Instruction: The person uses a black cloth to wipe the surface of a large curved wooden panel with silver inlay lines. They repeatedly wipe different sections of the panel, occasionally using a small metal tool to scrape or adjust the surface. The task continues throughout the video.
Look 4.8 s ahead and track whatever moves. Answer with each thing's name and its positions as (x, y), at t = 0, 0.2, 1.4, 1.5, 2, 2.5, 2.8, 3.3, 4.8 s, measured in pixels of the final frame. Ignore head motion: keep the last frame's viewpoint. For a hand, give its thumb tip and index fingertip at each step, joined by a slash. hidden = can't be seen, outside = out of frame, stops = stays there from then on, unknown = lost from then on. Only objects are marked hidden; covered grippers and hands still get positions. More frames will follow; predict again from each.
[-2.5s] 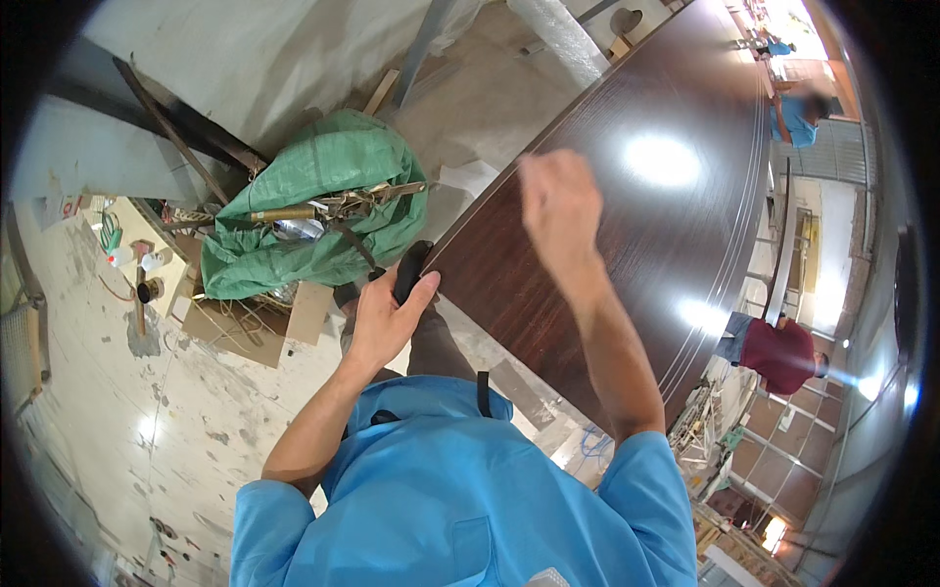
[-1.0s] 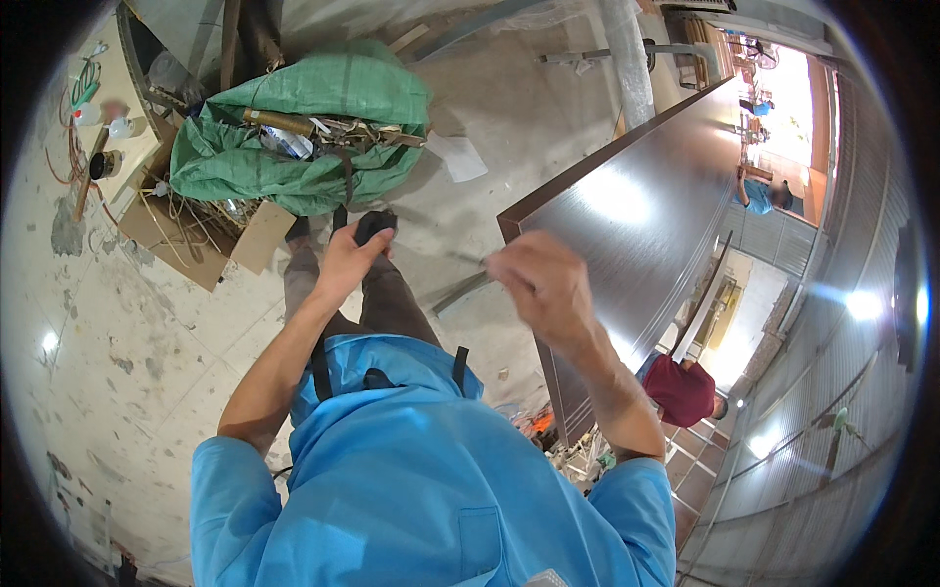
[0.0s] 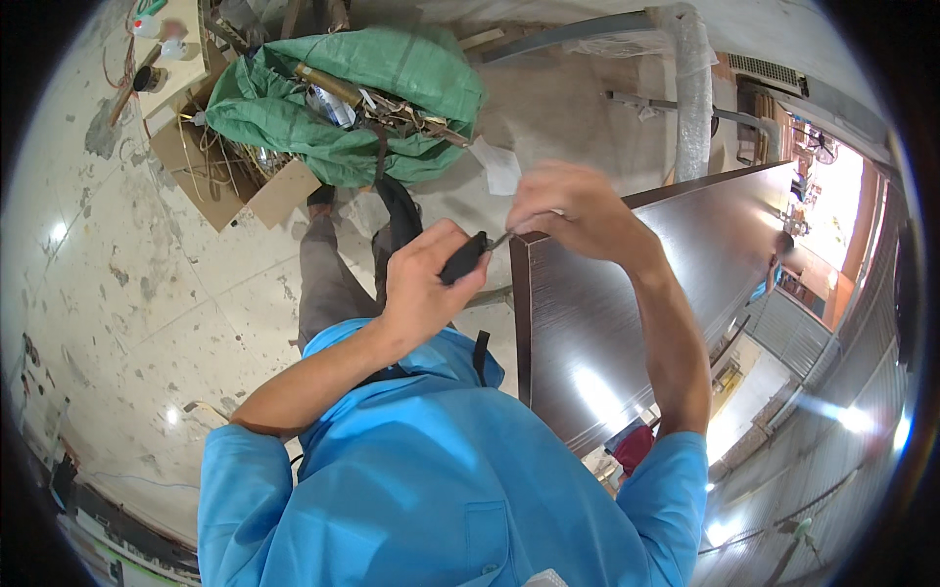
black cloth: (402, 232) (398, 255) (486, 178) (524, 197) (548, 213) (545, 187) (393, 157) (431, 198) (482, 216)
small flat metal scraper blade: (502, 239) (519, 256) (636, 217) (650, 237) (630, 306) (619, 324) (582, 252) (574, 255) (514, 452)
left hand: (487, 270)/(478, 261) (499, 277)/(488, 269) (526, 196)/(488, 198) (542, 241)/(508, 201) (554, 283)/(589, 303) (522, 229)/(578, 243) (452, 77)/(463, 83) (464, 178)/(463, 175) (565, 204)/(587, 174)
right hand: (527, 224)/(524, 229) (532, 228)/(532, 234) (629, 231)/(631, 225) (638, 243)/(639, 238) (630, 309)/(630, 305) (618, 329)/(618, 322) (581, 270)/(592, 263) (566, 277)/(577, 270) (510, 450)/(518, 451)

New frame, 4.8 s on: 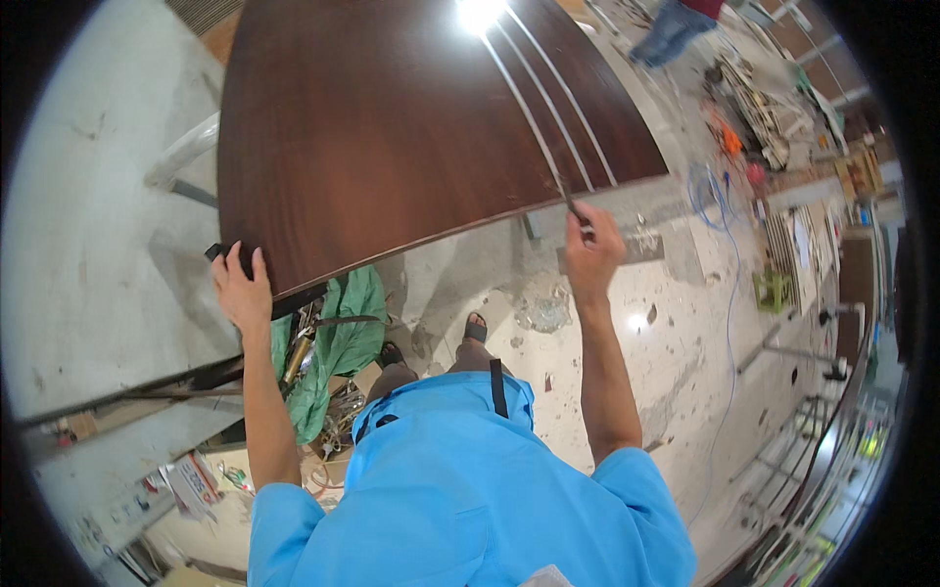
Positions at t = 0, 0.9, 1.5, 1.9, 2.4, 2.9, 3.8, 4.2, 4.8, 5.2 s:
black cloth: (282, 304) (282, 324) (275, 326) (267, 324) (245, 284) (300, 244) (253, 306) (247, 331) (233, 341) (238, 338)
small flat metal scraper blade: (574, 211) (472, 232) (396, 251) (360, 277) (323, 308) (428, 283) (354, 263) (314, 281) (254, 308) (260, 298)
left hand: (256, 252)/(236, 243) (258, 292)/(255, 283) (262, 294)/(268, 278) (267, 322)/(270, 298) (271, 305)/(256, 279) (317, 280)/(320, 237) (252, 301)/(250, 282) (228, 306)/(226, 290) (215, 306)/(218, 294) (224, 302)/(223, 288)
right hand: (571, 217)/(573, 205) (402, 279)/(397, 273) (389, 271)/(379, 256) (295, 325)/(278, 311) (325, 320)/(322, 310) (428, 295)/(436, 288) (354, 276)/(352, 278) (316, 290)/(313, 288) (264, 311)/(263, 310) (272, 306)/(271, 307)

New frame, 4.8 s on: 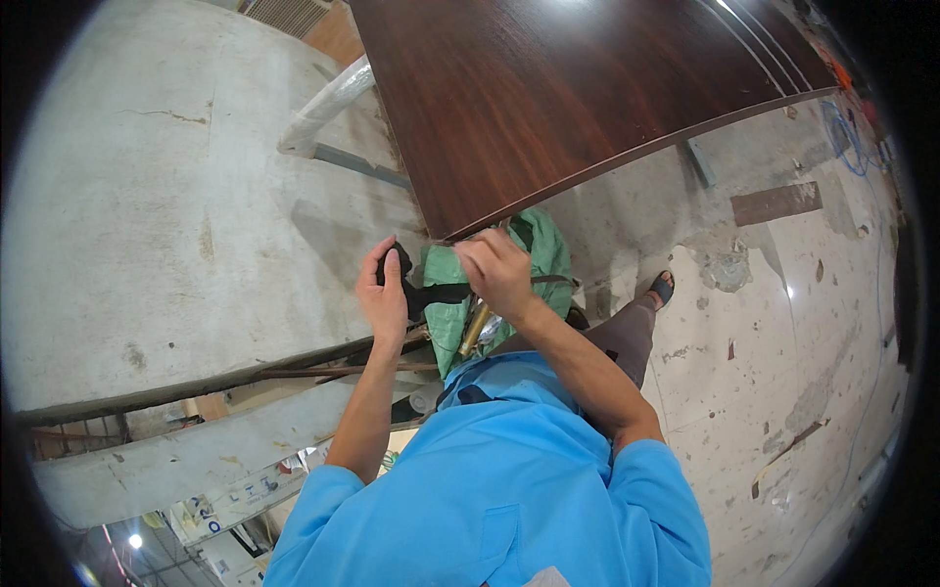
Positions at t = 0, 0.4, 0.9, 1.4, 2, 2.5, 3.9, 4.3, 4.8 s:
black cloth: (417, 295) (424, 291) (454, 272) (491, 233) (500, 249) (558, 211) (693, 168) (658, 160) (496, 165)
small flat metal scraper blade: (451, 247) (461, 232) (604, 177) (670, 139) (688, 128) (733, 113) (836, 93) (784, 104) (797, 299)
left hand: (392, 254)/(394, 241) (406, 246)/(401, 232) (445, 242)/(415, 207) (473, 220)/(466, 190) (500, 198)/(497, 168) (560, 171)/(558, 137) (664, 132)/(663, 100) (630, 74)/(620, 58) (507, 144)/(478, 103)
right hand: (465, 251)/(465, 248) (476, 243)/(478, 241) (590, 195)/(597, 190) (662, 154)/(672, 149) (696, 132)/(703, 130) (740, 114)/(746, 114) (832, 99)/(833, 99) (798, 117)/(798, 112) (796, 300)/(797, 299)

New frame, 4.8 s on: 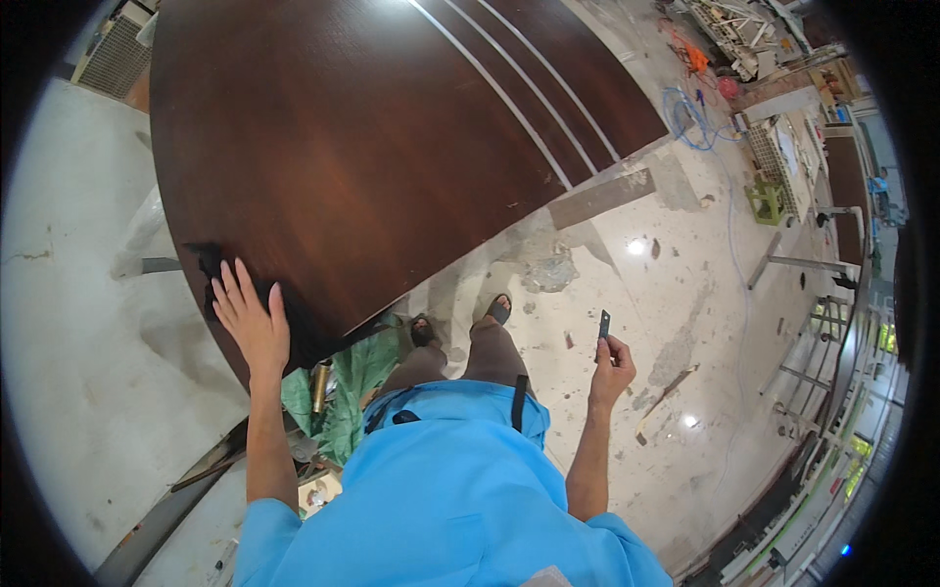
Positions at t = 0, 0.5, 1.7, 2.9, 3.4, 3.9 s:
black cloth: (279, 316) (520, 134) (224, 331) (252, 242) stops
small flat metal scraper blade: (604, 333) (690, 206) (620, 108) (673, 204) (694, 204) (669, 189)
left hand: (287, 282)/(255, 249) (566, 155)/(545, 113) (255, 333)/(247, 322) (422, 278)/(379, 250) (426, 303)/(405, 268) (433, 270)/(414, 239)
right hand: (601, 335)/(603, 332) (688, 214)/(687, 210) (616, 129)/(612, 120) (673, 213)/(670, 207) (694, 212)/(692, 207) (671, 195)/(669, 188)

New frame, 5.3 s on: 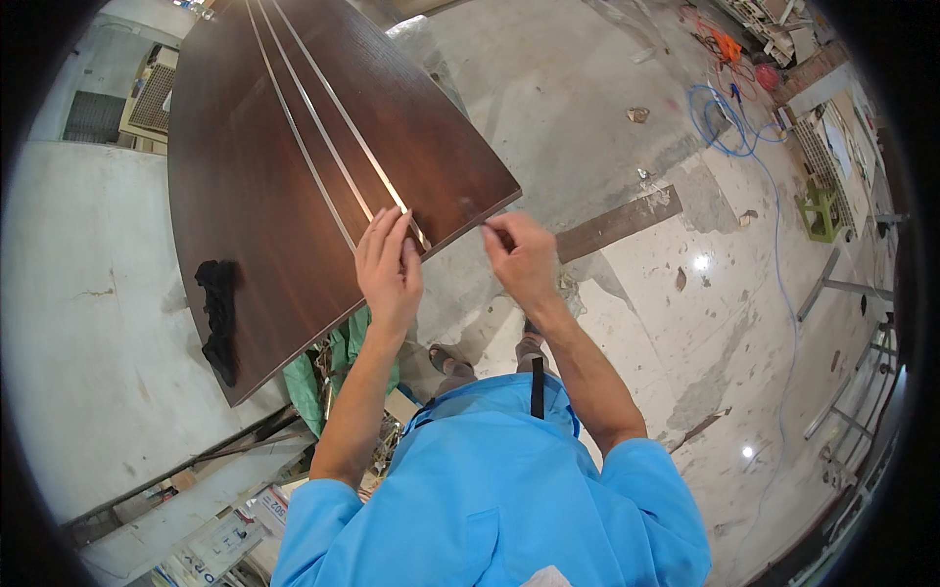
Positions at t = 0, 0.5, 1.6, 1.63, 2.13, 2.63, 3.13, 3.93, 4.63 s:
small flat metal scraper blade: (480, 223) (553, 178) (490, 144) (481, 138) (477, 152) (509, 184) (502, 167) (503, 186) (516, 185)
left hand: (414, 248)/(408, 217) (463, 235)/(434, 181) (487, 232)/(434, 161) (488, 232)/(433, 161) unknown
right hand: (498, 221)/(503, 219) (543, 199)/(546, 198) (522, 153)/(505, 150) (515, 144)/(498, 141) (514, 143)/(497, 140) (534, 169)/(520, 168) (520, 163)/(510, 159) (514, 200)/(517, 192) (514, 203)/(518, 200)

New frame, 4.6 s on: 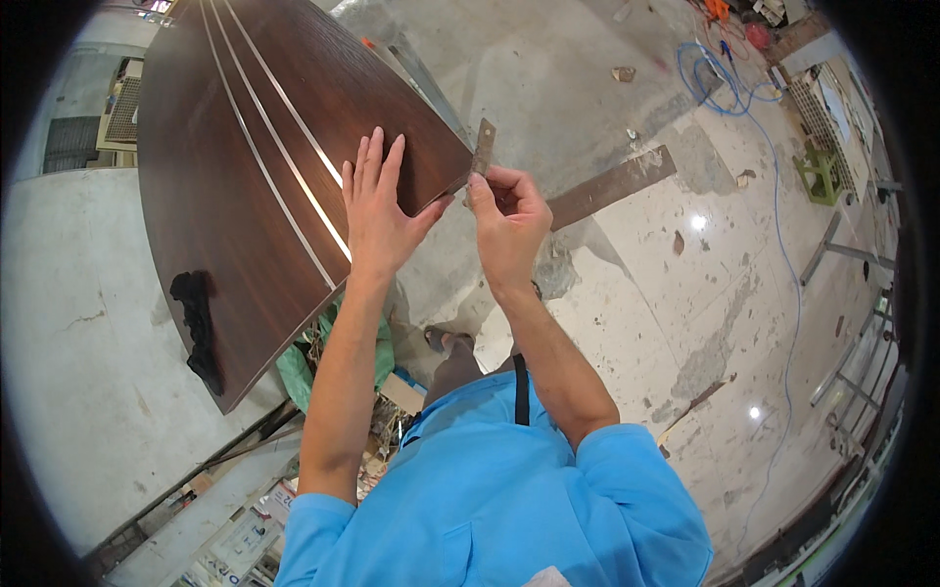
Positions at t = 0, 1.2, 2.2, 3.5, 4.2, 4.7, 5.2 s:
black cloth: (197, 326) (197, 326) (197, 326) (197, 326) (197, 326) (197, 326) (205, 293)
small flat metal scraper blade: (480, 158) (521, 139) (515, 137) (559, 193) (612, 192) (590, 208) (619, 328)
left hand: (447, 202)/(400, 136) (431, 216)/(390, 164) unknown
right hand: (479, 179)/(483, 175) (510, 159)/(517, 158) (515, 155)/(521, 158) (555, 212)/(555, 201) (610, 208)/(609, 199) (589, 220)/(591, 211) (612, 338)/(615, 335)

